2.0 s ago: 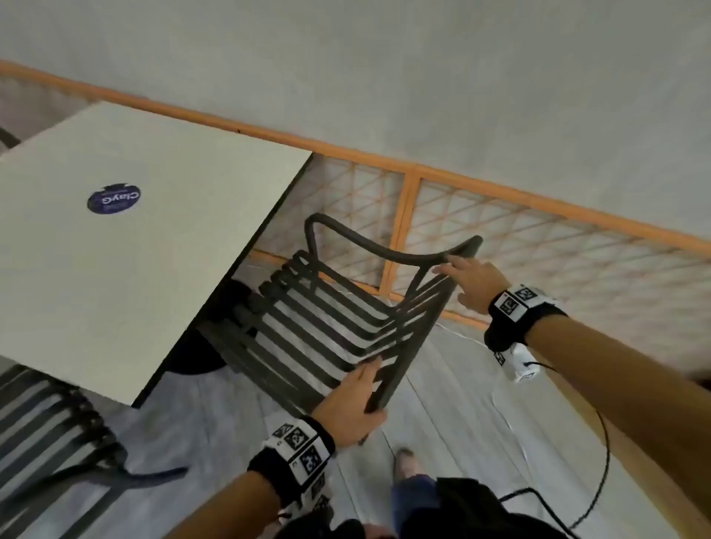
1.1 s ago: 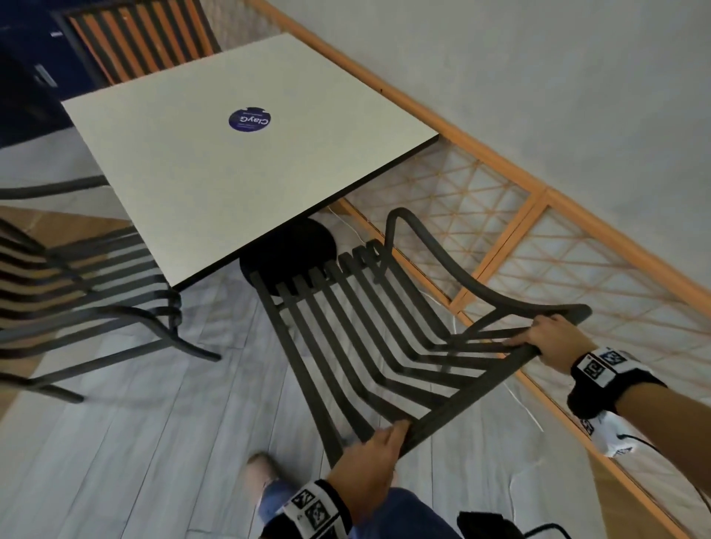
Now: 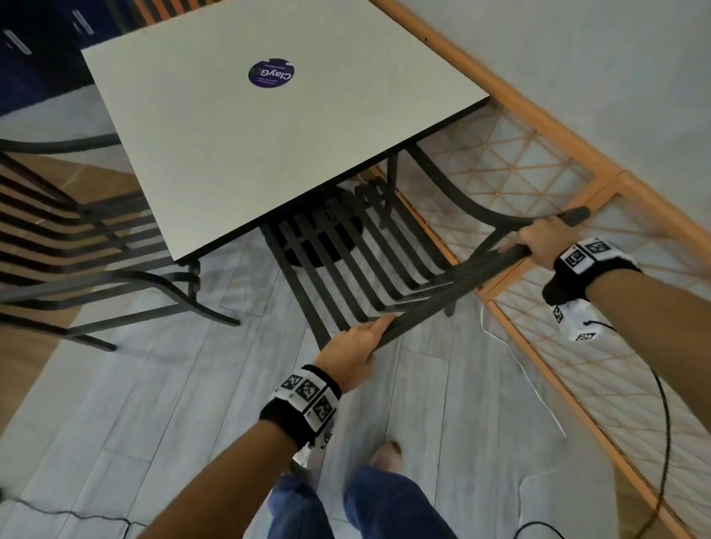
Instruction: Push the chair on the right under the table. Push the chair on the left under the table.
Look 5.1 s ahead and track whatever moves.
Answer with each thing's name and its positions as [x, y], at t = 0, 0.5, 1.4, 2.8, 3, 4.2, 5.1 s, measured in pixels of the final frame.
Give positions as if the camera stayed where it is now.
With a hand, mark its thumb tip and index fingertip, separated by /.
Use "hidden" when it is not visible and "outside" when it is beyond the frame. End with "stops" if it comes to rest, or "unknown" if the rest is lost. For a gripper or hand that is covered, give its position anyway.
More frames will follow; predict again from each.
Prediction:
dark slatted armchair: [400, 272] [396, 243] [363, 265] stops
dark slatted armchair: [78, 239] [78, 239] [78, 239] hidden hidden outside outside
left hand: [371, 347]/[397, 313] [374, 309]/[398, 274] [221, 352]/[244, 321] unknown
right hand: [528, 245]/[509, 252] [513, 208]/[502, 215] [293, 263]/[292, 249] unknown

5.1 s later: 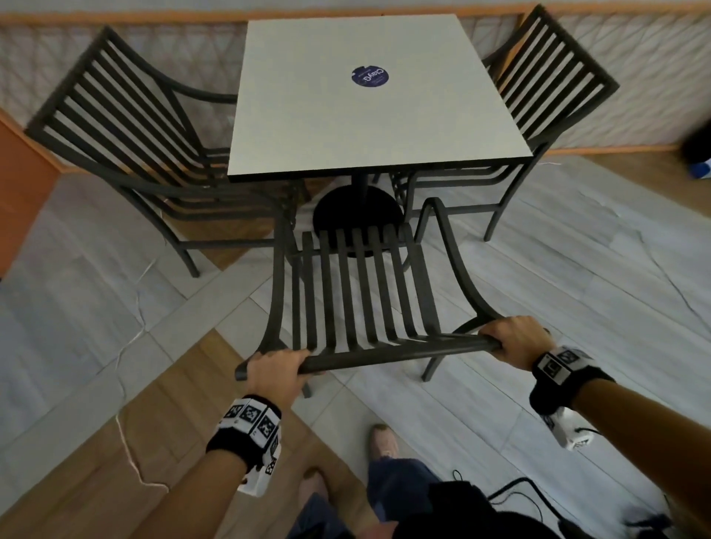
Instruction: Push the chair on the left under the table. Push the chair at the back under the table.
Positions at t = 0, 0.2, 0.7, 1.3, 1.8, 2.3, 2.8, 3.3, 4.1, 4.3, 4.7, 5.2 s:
dark slatted armchair: [361, 306] [373, 292] [381, 282] [378, 262] [364, 264] [185, 126] stops
dark slatted armchair: [161, 150] [161, 150] [161, 150] [161, 150] [161, 150] [161, 150] [161, 150] [142, 126] [106, 84] [109, 86] [122, 79] [125, 81]
left hand: [319, 365]/[310, 360] [334, 348]/[323, 346] [332, 335]/[325, 335] [328, 307]/[318, 308] [283, 317]/[279, 302] unknown
right hand: [485, 342]/[478, 339] [491, 320]/[485, 317] [496, 319]/[492, 320] [483, 294]/[482, 294] [372, 302]/[382, 296] unknown

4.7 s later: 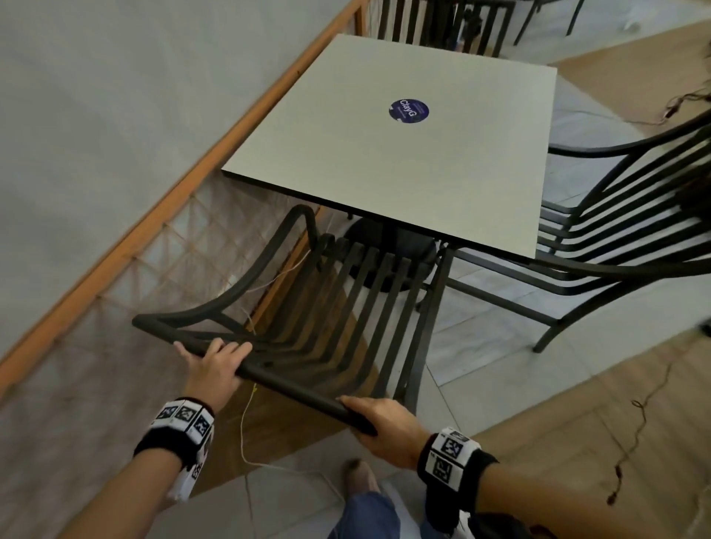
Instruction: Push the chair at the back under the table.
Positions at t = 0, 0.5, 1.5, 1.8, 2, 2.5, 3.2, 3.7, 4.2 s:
dark slatted armchair: [317, 328] [317, 327] [320, 302] [323, 280] [330, 272] [337, 266] [350, 279] [349, 284] [344, 280]
left hand: [235, 388]/[245, 359] [233, 377]/[241, 354] [247, 338]/[250, 334] [249, 311]/[249, 306] [261, 301]/[263, 295] [279, 297]/[282, 283] [360, 302]/[306, 290] [369, 315]/[326, 311] [358, 308]/[315, 302]
right hand: [350, 426]/[333, 401] [344, 422]/[327, 400] [347, 374]/[331, 354] [343, 351]/[328, 331] [354, 338]/[339, 320] [365, 324]/[359, 312] [439, 290]/[414, 285] [430, 300]/[410, 297] [426, 297]/[405, 296]

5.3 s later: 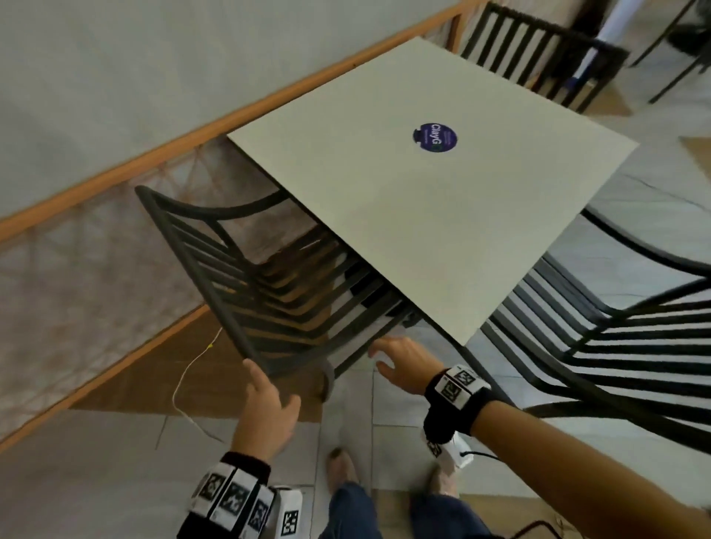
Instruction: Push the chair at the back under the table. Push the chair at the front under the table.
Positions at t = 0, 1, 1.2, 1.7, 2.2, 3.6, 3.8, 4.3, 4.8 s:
dark slatted armchair: [539, 61] [539, 61] [539, 61] [539, 61] [539, 61] [539, 61] [539, 61] [539, 61] [513, 96]
dark slatted armchair: [600, 339] [600, 339] [600, 338] [585, 345] [584, 354] [535, 322] stops
left hand: [296, 391]/[248, 353] [568, 350]/[581, 356] [557, 326]/[534, 334] [558, 358]/[518, 353] [573, 383]/[535, 368] outside outside outside [623, 89]/[601, 86]
right hand: [380, 360]/[369, 356] outside/[706, 283] [690, 260]/[682, 258] [654, 257]/[644, 236] [659, 265]/[649, 256] outside/[700, 196] outside outside [635, 39]/[621, 22]

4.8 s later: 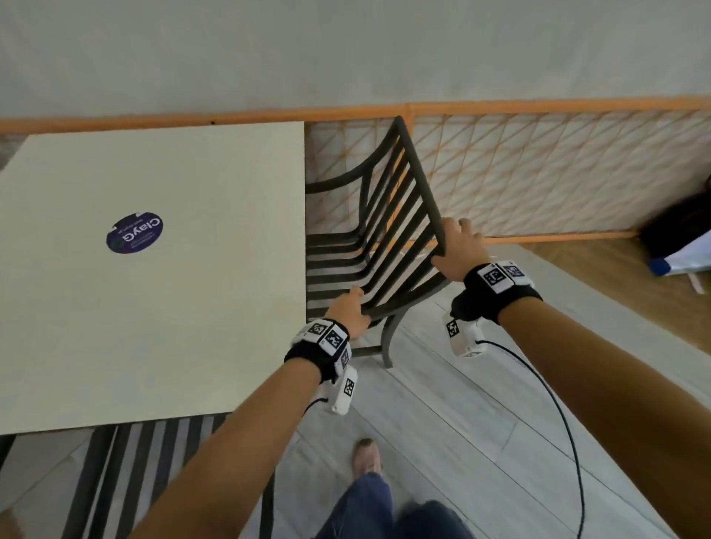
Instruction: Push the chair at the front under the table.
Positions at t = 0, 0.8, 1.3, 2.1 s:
dark slatted armchair: [372, 239] [375, 244] [376, 252] [383, 261]
left hand: [369, 316]/[361, 293] [385, 320]/[382, 311] [381, 328]/[383, 319] [385, 336]/[388, 316]
right hand: [436, 258]/[441, 224] [431, 251]/[442, 210] [433, 258]/[440, 255] [442, 270]/[448, 265]

